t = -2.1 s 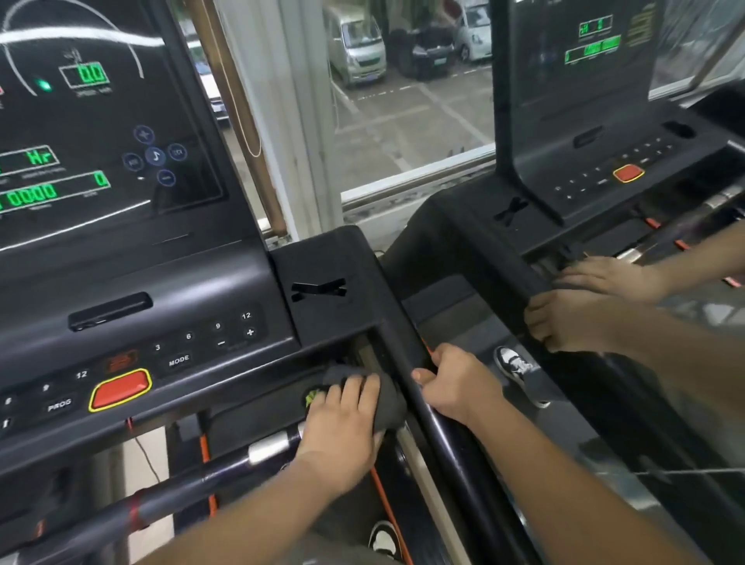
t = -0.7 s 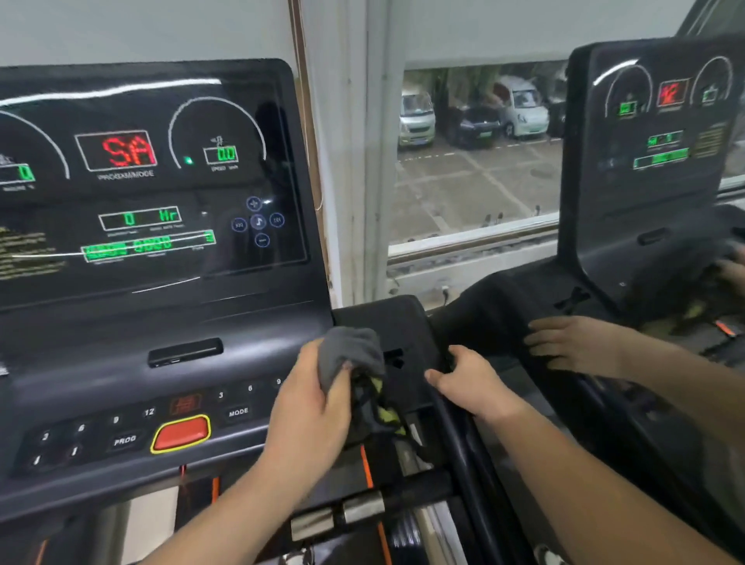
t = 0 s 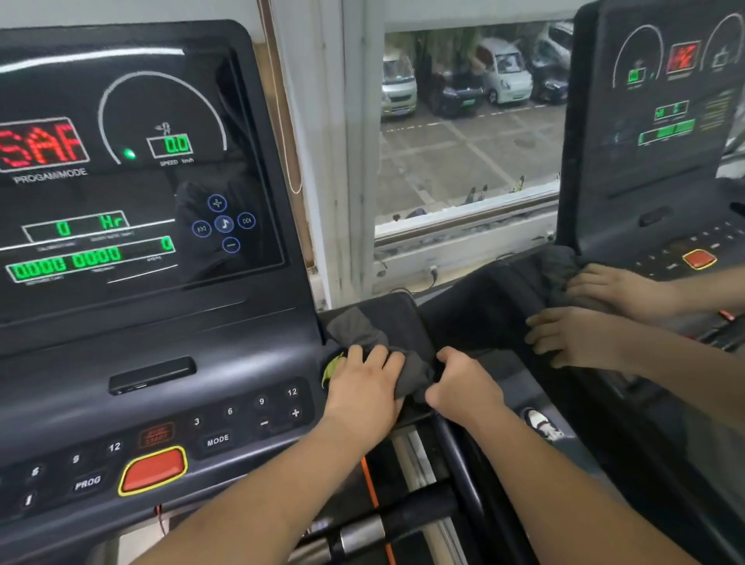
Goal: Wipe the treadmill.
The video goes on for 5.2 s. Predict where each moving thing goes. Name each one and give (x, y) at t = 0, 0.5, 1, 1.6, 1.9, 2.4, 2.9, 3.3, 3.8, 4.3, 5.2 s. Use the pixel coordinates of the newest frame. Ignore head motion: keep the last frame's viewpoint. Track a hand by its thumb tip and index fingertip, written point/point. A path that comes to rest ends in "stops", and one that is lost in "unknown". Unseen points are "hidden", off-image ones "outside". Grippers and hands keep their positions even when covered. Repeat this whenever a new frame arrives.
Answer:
dark gray and green towel: (372, 350) (368, 332) (380, 301) (380, 316) (386, 392) (391, 400) (389, 402) (372, 351) (389, 351) (391, 325) (446, 382)
left hand: (398, 391)/(395, 353) (390, 364)/(383, 317) (401, 311)/(393, 280) (394, 346)/(389, 315) (391, 450)/(399, 411) (410, 444)/(395, 391) (408, 410)/(389, 384) (388, 395)/(385, 361) (413, 405)/(414, 357) (404, 366)/(405, 322) (462, 418)/(462, 374)
right hand: (434, 386)/(439, 351) (421, 386)/(439, 354) (419, 382)/(439, 348) (422, 381)/(440, 345) (425, 381)/(440, 347) (423, 381)/(439, 347) (424, 382)/(435, 349) (431, 387)/(438, 349) (430, 384)/(434, 352) (421, 383)/(435, 349) (507, 389)/(481, 393)

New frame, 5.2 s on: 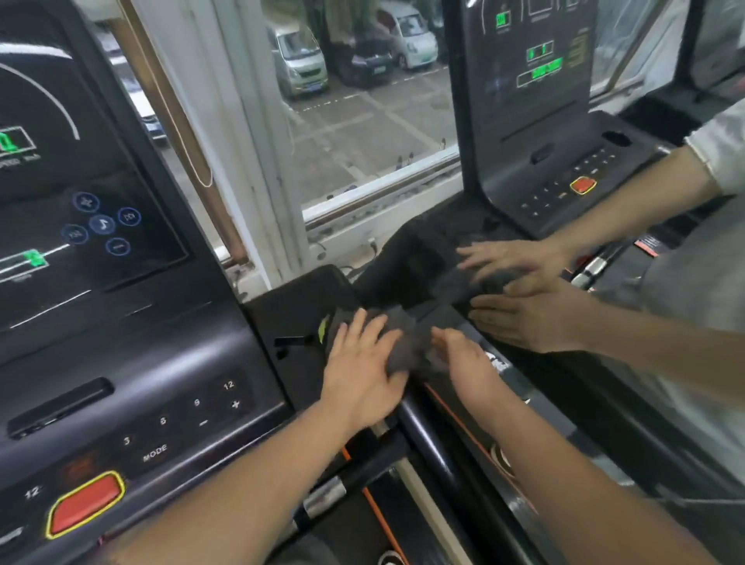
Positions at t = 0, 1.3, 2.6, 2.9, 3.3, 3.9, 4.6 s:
dark gray and green towel: (384, 338) (379, 422) (463, 504) (458, 499) (434, 476) (467, 531) outside
left hand: (403, 367)/(399, 327) (330, 479)/(353, 452) (411, 492)/(425, 463) (410, 526)/(417, 485) (402, 537)/(414, 506) outside/(412, 517) outside
right hand: (437, 330)/(417, 340) (361, 387)/(392, 340) (455, 524)/(482, 454) (443, 482)/(462, 422) (427, 466)/(437, 404) (455, 521)/(483, 459) outside

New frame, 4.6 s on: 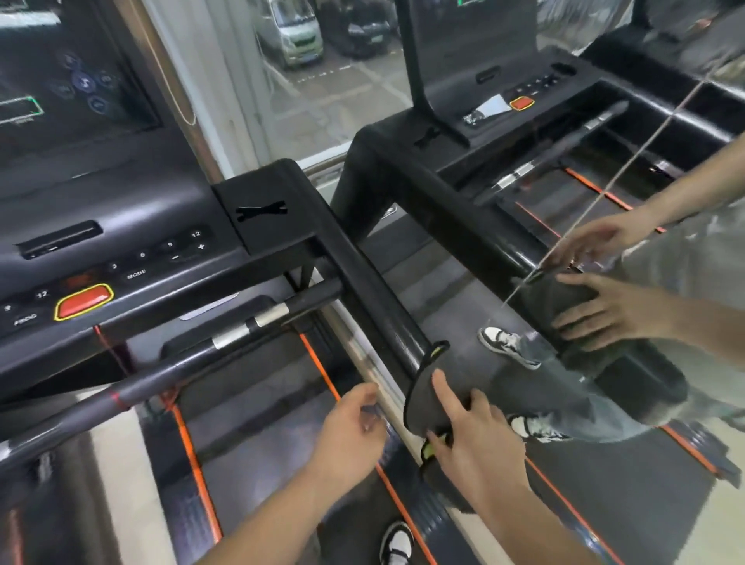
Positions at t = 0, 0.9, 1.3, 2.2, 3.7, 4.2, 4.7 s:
dark gray and green towel: (440, 417) (468, 465) (456, 438) (492, 483) (503, 487) (381, 331) (353, 304)
left hand: (371, 425)/(382, 393) (404, 454)/(414, 425) (426, 447)/(440, 432) (458, 485)/(472, 482) (462, 512)/(470, 526) (348, 396)/(357, 389) (335, 371)/(337, 365)
right hand: (429, 433)/(439, 370) (461, 459)/(473, 404) (446, 439)/(458, 388) (489, 468)/(504, 437) (493, 522)/(512, 470) (368, 333)/(387, 287) (343, 296)/(354, 256)

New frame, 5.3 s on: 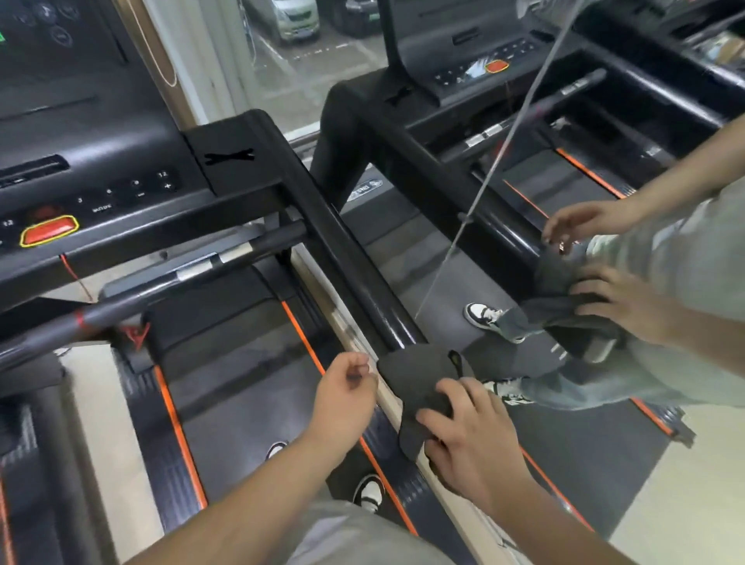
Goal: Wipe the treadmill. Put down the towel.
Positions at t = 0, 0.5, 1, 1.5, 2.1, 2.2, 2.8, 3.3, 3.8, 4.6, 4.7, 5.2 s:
dark gray and green towel: (421, 390) (380, 555) outside outside outside hidden hidden hidden hidden hidden hidden hidden
left hand: (367, 379)/(371, 364) (337, 488)/(348, 481) outside outside unknown
right hand: (440, 452)/(431, 424) (375, 537)/(385, 526) (94, 521)/(110, 534) outside outside unknown

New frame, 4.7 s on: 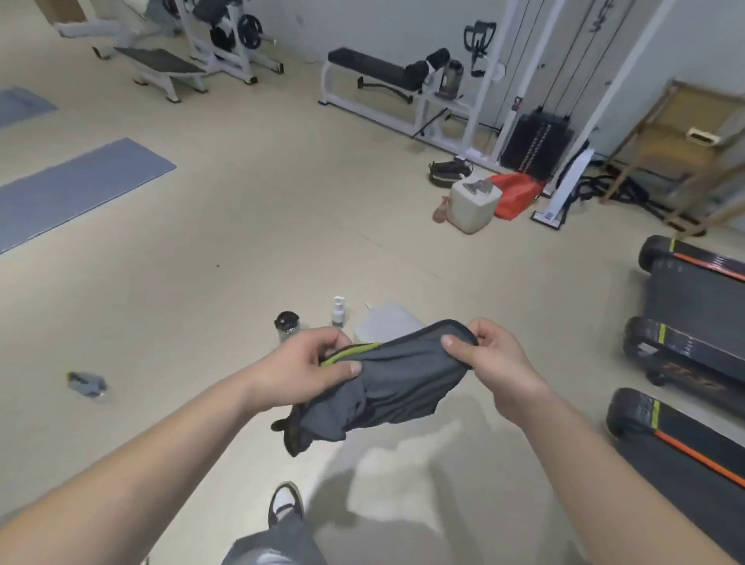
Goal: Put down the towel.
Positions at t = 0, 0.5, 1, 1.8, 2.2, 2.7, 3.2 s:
dark gray and green towel: (378, 382) (411, 273) (418, 262) (397, 305) (401, 297) (386, 332) (386, 336)
left hand: (357, 366)/(350, 368) (376, 254)/(375, 243) (388, 257)/(402, 258) (377, 295)/(375, 291) (379, 290)/(384, 290) (375, 320)/(371, 319) (371, 321)/(363, 325)
right hand: (443, 344)/(467, 350) (467, 282)/(458, 276) (453, 251)/(442, 240) (430, 303)/(425, 297) (425, 314)/(421, 310) (413, 344)/(415, 342) (410, 340)/(416, 341)

